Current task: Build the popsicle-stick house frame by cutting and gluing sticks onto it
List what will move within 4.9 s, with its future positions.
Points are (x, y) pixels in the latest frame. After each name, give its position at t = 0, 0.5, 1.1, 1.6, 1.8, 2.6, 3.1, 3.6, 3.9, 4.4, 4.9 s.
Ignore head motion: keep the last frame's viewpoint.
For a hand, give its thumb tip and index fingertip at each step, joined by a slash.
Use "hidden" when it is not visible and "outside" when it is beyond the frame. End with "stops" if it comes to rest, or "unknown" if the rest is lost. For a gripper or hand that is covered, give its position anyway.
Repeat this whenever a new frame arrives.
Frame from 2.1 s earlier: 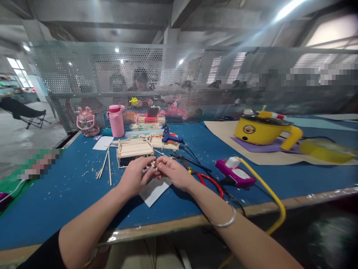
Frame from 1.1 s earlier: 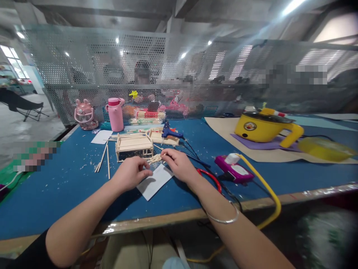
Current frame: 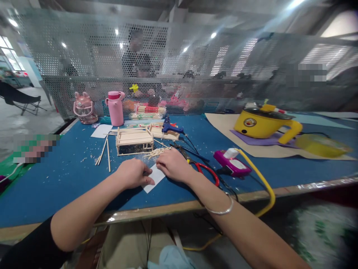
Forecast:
left hand: (155, 183)/(151, 176) (154, 183)/(151, 175) (145, 150)/(144, 152) (140, 149)/(141, 150) stops
right hand: (155, 167)/(157, 169) (156, 168)/(157, 170) (144, 156)/(140, 137) (156, 143)/(157, 134) (157, 144)/(157, 135) (152, 152)/(149, 138) stops

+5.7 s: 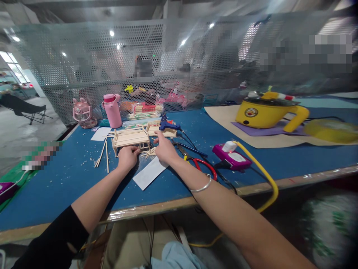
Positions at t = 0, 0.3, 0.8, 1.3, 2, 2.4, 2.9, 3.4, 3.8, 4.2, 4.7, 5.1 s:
left hand: (139, 150)/(139, 150) (139, 150)/(140, 150) (140, 150)/(140, 150) (140, 150)/(140, 150) (140, 150)/(140, 150) (140, 150)/(140, 150) (140, 150)/(140, 150) (136, 152)/(139, 151) (128, 149)/(130, 152) (140, 151)/(141, 150) stops
right hand: (159, 149)/(154, 133) (161, 136)/(160, 128) (159, 153)/(154, 154) (152, 151)/(152, 153) (150, 144)/(150, 146) (151, 144)/(150, 146) (146, 150)/(140, 150) (146, 151)/(139, 148) (146, 151)/(139, 148) (145, 151)/(138, 148) (153, 135)/(149, 133) (156, 134)/(152, 129)

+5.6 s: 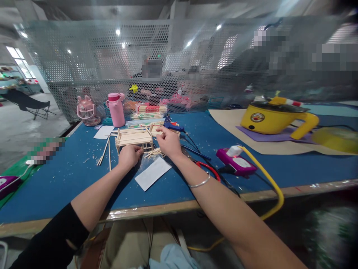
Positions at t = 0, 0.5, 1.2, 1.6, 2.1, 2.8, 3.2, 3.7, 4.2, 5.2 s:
left hand: (142, 150)/(142, 153) (142, 150)/(142, 153) (142, 150)/(142, 155) (141, 150)/(142, 154) (136, 150)/(138, 152) (141, 151)/(141, 151) (141, 150)/(141, 150) (143, 151)/(141, 152) (142, 151)/(141, 153) (131, 151)/(134, 150)
right hand: (159, 136)/(155, 132) (158, 136)/(154, 133) (153, 141)/(149, 141) (148, 150)/(142, 151) (148, 150)/(141, 148) stops

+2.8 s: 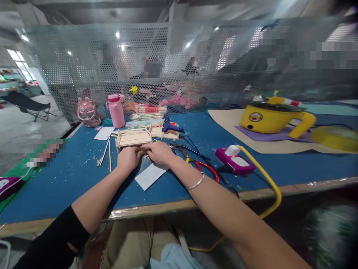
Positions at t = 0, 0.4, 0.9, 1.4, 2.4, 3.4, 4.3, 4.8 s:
left hand: (141, 152)/(141, 151) (141, 150)/(141, 151) (143, 151)/(141, 153) (142, 152)/(141, 153) (131, 151)/(134, 151) (142, 151)/(141, 153) stops
right hand: (148, 151)/(141, 149) (148, 151)/(141, 149) (148, 151)/(140, 149) (148, 150)/(141, 149) (148, 151)/(140, 148) (148, 149)/(142, 148) (147, 152)/(140, 150) (165, 131)/(160, 128)

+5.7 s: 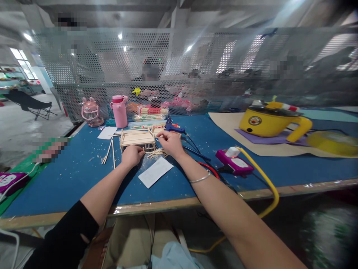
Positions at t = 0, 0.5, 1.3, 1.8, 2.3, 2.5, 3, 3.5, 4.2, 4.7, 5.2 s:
thin wooden stick: hidden hidden hidden hidden hidden hidden hidden hidden hidden (146, 151) (161, 167)
left hand: (145, 152)/(144, 153) (144, 151)/(144, 153) (145, 152)/(144, 153) (145, 152)/(144, 153) (144, 151)/(144, 154) (144, 151)/(144, 153) (144, 151)/(144, 153) (143, 151)/(143, 154) (145, 151)/(143, 152) (148, 152)/(147, 153) (155, 175)/(154, 178)
right hand: (160, 138)/(155, 138) (148, 151)/(142, 150) (154, 145)/(148, 145) (155, 142)/(151, 141) (153, 145)/(149, 146) (153, 146)/(149, 146) (150, 148)/(144, 147) (149, 150)/(142, 149) (149, 151)/(142, 149) (148, 152)/(147, 155) (163, 167)/(163, 173)

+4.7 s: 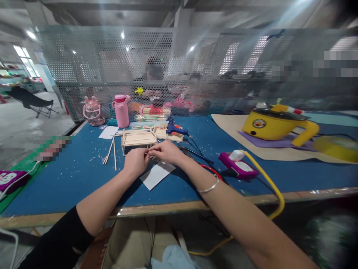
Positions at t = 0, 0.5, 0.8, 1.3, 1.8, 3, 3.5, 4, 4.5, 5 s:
thin wooden stick: (148, 152) (163, 169) (165, 169) (157, 168) (157, 169) (155, 171) (147, 147) (148, 148) (146, 147) (145, 154)
left hand: (150, 153)/(149, 154) (157, 177)/(155, 180) (159, 179)/(160, 184) (156, 175)/(154, 177) (156, 175)/(153, 179) (156, 176)/(153, 180) (150, 163)/(152, 161) (149, 152)/(152, 147) (148, 150)/(149, 143) (146, 164)/(144, 165)
right hand: (149, 153)/(148, 156) (164, 169)/(165, 175) (166, 170)/(163, 173) (158, 169)/(159, 173) (158, 169)/(160, 173) (157, 170)/(159, 174) (148, 145)/(148, 148) (149, 148)/(149, 153) (146, 150)/(146, 151) (152, 150)/(151, 153)

